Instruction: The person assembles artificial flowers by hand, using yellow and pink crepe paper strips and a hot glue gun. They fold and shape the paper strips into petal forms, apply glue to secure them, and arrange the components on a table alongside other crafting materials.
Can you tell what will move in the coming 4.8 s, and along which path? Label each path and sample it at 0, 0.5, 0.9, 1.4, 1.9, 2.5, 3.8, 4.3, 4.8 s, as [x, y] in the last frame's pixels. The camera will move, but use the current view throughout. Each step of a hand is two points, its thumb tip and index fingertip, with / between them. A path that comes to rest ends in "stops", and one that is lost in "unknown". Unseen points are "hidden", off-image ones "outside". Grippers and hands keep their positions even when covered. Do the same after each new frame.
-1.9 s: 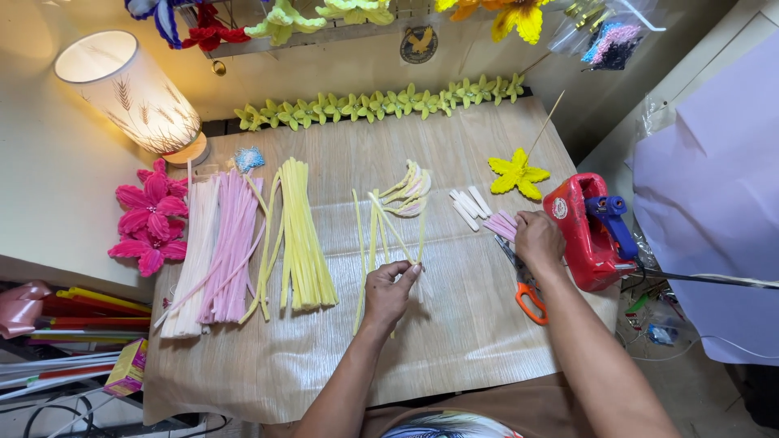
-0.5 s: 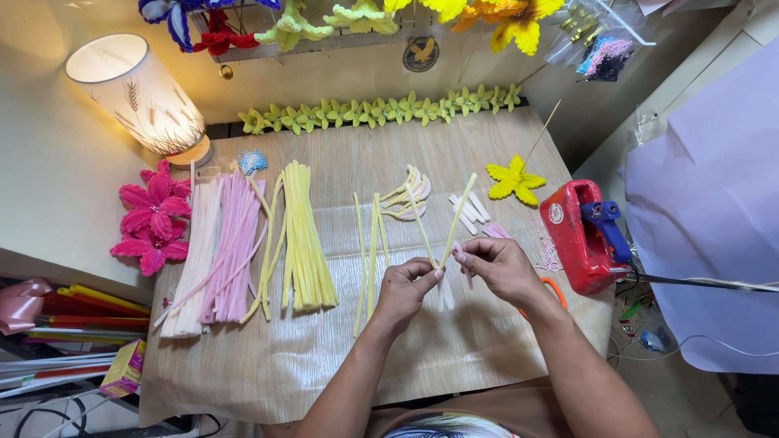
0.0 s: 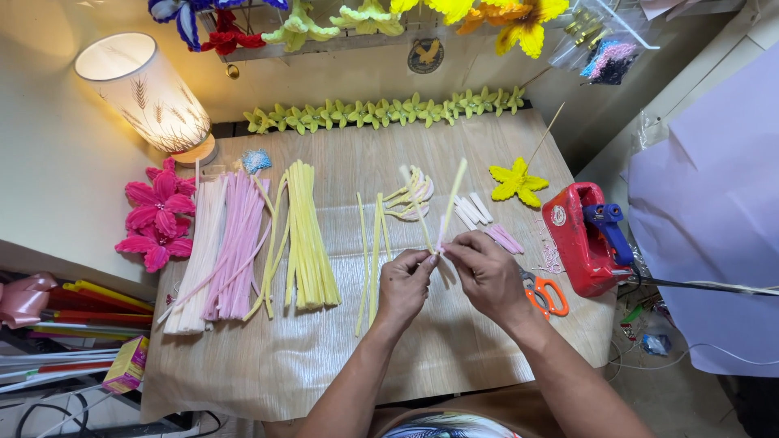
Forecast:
bent yellow pipe cleaner with white strips: [436, 253] [437, 254] [436, 254] [438, 256] [448, 262] [459, 256] [451, 253] [458, 258] [450, 263]
short pink pipe cleaner pieces: [443, 252] [444, 265] [446, 269] [444, 273] [454, 288] hidden [441, 259] [453, 261] [439, 266]
left hand: [434, 257]/[438, 254] [436, 257]/[440, 252] [438, 258]/[439, 254] [440, 261]/[438, 253] [448, 274]/[452, 273] [450, 269]/[447, 266] [440, 256]/[436, 263] [450, 262]/[445, 268] [439, 268]/[440, 270]
right hand: [449, 250]/[441, 250] [448, 264]/[444, 261] [448, 259]/[441, 256] [447, 267]/[438, 269] [449, 265]/[446, 270] [462, 252]/[463, 272] [454, 255]/[445, 257] [461, 260]/[463, 267] [462, 251]/[458, 250]

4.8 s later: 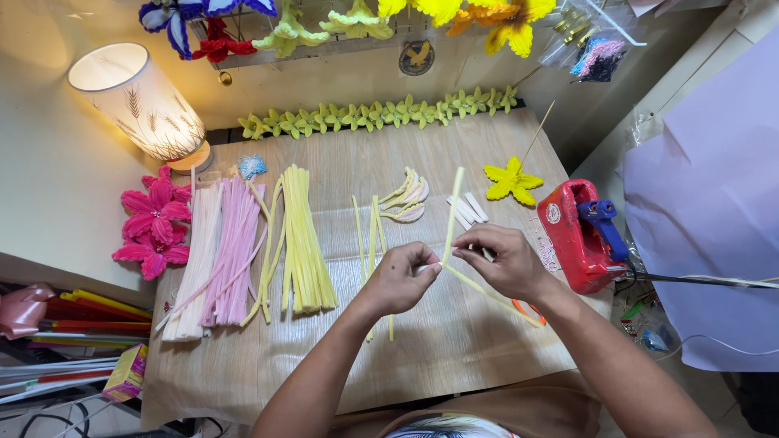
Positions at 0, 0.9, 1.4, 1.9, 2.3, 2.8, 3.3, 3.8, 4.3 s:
bent yellow pipe cleaner with white strips: [444, 263] [456, 260] [457, 264] [456, 259] [442, 251] [431, 240] [424, 236] [427, 237] [435, 248]
short pink pipe cleaner pieces: [433, 266] hidden hidden hidden [455, 283] [443, 250] [452, 250] [451, 254] [451, 271]
left hand: [434, 269]/[435, 270] [450, 260]/[449, 263] [450, 269]/[449, 268] [448, 258]/[447, 261] [454, 251]/[454, 258] [433, 243]/[433, 241] [427, 239]/[429, 237] [425, 242]/[432, 242] [435, 253]/[434, 247]
right hand: [456, 251]/[452, 250] [455, 265]/[462, 269] [462, 260]/[457, 265] [457, 258]/[465, 261] [449, 247]/[457, 246] [444, 253]/[440, 256] [433, 269]/[434, 261] [434, 270]/[437, 269] [442, 259]/[433, 271]

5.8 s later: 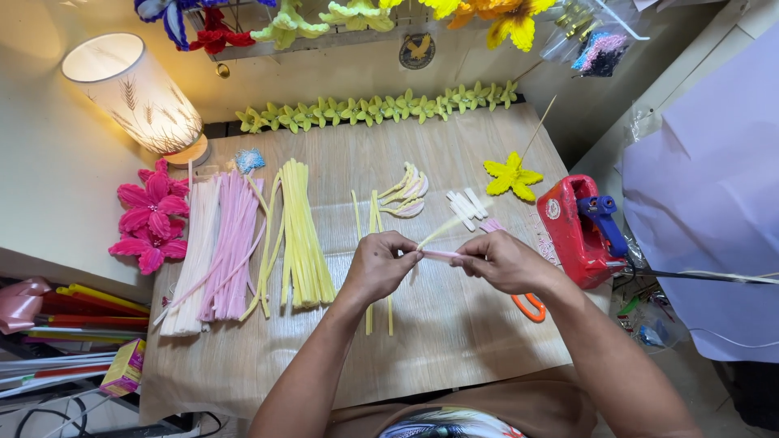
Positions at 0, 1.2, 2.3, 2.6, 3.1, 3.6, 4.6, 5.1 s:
bent yellow pipe cleaner with white strips: [420, 247] [400, 229] [416, 239] [411, 236] [420, 243] [432, 240] [421, 236] [401, 228]
short pink pipe cleaner pieces: [441, 255] [418, 215] [444, 232] [437, 226] [430, 260] [431, 259] [432, 250] [421, 251]
left hand: [415, 255]/[422, 252] [403, 232]/[398, 238] [417, 245]/[417, 246] [414, 241]/[415, 245] [416, 249]/[417, 250] [427, 244]/[421, 247] [432, 234]/[438, 241] [401, 228]/[408, 231]
right hand: [460, 261]/[465, 278] [426, 262]/[432, 264] [436, 258]/[429, 263] [429, 263]/[422, 282] [435, 268]/[434, 283] [426, 263]/[422, 283] [430, 256]/[424, 280] [446, 247]/[441, 257]

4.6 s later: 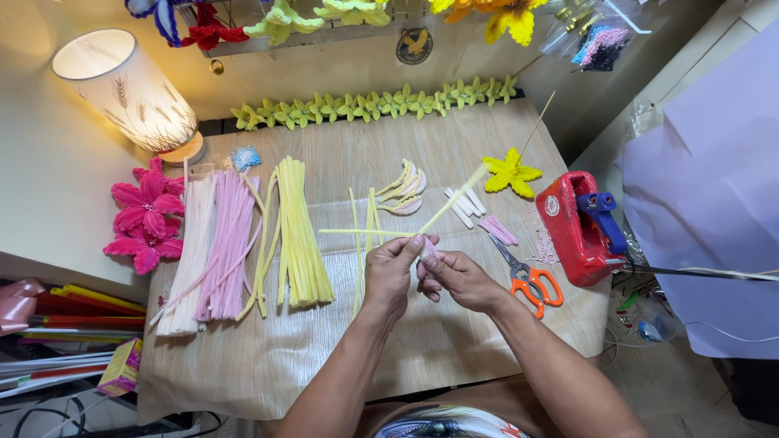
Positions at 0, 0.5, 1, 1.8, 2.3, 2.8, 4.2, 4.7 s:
bent yellow pipe cleaner with white strips: [419, 235] [398, 227] [403, 230] [418, 242] [420, 242] [414, 234] [434, 247] [433, 249]
short pink pipe cleaner pieces: [430, 248] [419, 250] [423, 251] [421, 281] [416, 282] [417, 275] [429, 287] [426, 286]
yellow flower on a wooden stick: [511, 173] [511, 173] [499, 168] [497, 222] [524, 224] [539, 211] [548, 247] [556, 248]
left hand: [429, 233]/[435, 239] [398, 226]/[405, 230] [402, 235]/[410, 237] [422, 248]/[418, 245] [416, 243]/[419, 240] [410, 238]/[413, 235] [426, 250]/[430, 244] [425, 251]/[429, 245]
right hand: [427, 255]/[421, 279] [444, 245]/[439, 255] [531, 125]/[524, 119] [426, 242]/[422, 240] [426, 243]/[428, 247] [424, 233]/[417, 238] [443, 237]/[438, 242] [445, 258]/[448, 261]

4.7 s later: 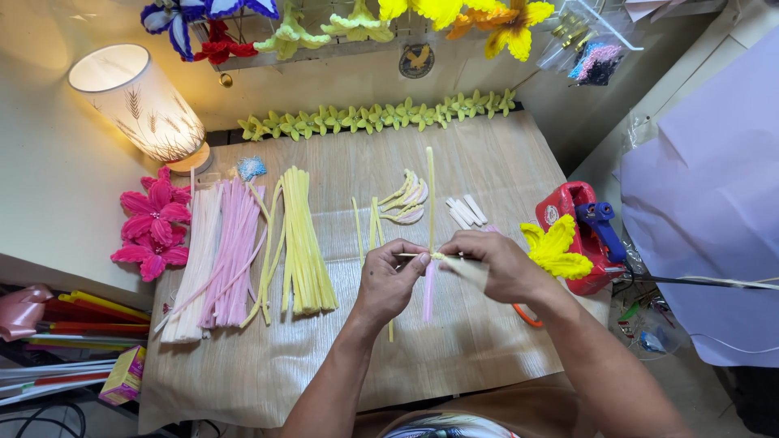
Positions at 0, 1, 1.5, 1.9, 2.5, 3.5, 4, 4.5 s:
bent yellow pipe cleaner with white strips: [435, 254] [436, 257] [435, 258] [435, 256] [435, 263] [433, 269] [415, 254] [435, 262]
short pink pipe cleaner pieces: [428, 291] [430, 294] [427, 292] [429, 292] [433, 294] [422, 299] [409, 289] hidden
yellow flower on a wooden stick: [554, 251] [552, 260] [546, 259] [548, 254] [563, 238] [561, 258] [596, 278] [540, 278]
left hand: [427, 256]/[431, 250] [428, 259]/[432, 253] [425, 257]/[429, 252] [425, 257]/[429, 252] [431, 269]/[432, 265] [427, 276]/[429, 274] [409, 265]/[409, 263] [440, 269]/[446, 278]
right hand: [446, 262]/[450, 266] [456, 284]/[460, 272] [454, 272]/[451, 275] [454, 250]/[452, 246] [456, 259]/[451, 258] [445, 272]/[459, 277] [460, 258]/[480, 262] [446, 261]/[445, 275]

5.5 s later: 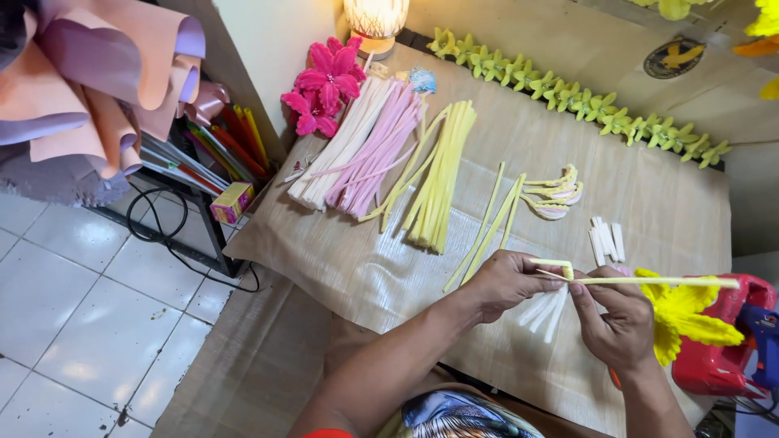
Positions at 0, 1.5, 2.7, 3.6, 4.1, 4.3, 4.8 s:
bent yellow pipe cleaner with white strips: [567, 271] [588, 288] [591, 282] [591, 278] [587, 276] [588, 274] [584, 288]
yellow flower on a wooden stick: [679, 315] [734, 375] [727, 360] [740, 353] [734, 348] [736, 348] [742, 347]
left hand: [563, 285]/[568, 271] [587, 294]/[582, 285] [591, 286]/[589, 279] [588, 284]/[585, 278] [585, 282]/[584, 275] [586, 279]/[582, 271] [572, 290]/[580, 293]
right hand: [574, 282]/[565, 277] [594, 306]/[591, 299] [597, 320]/[607, 305] [617, 285]/[614, 285] [620, 287]/[620, 282] [612, 303]/[606, 295] [615, 302]/[610, 307]

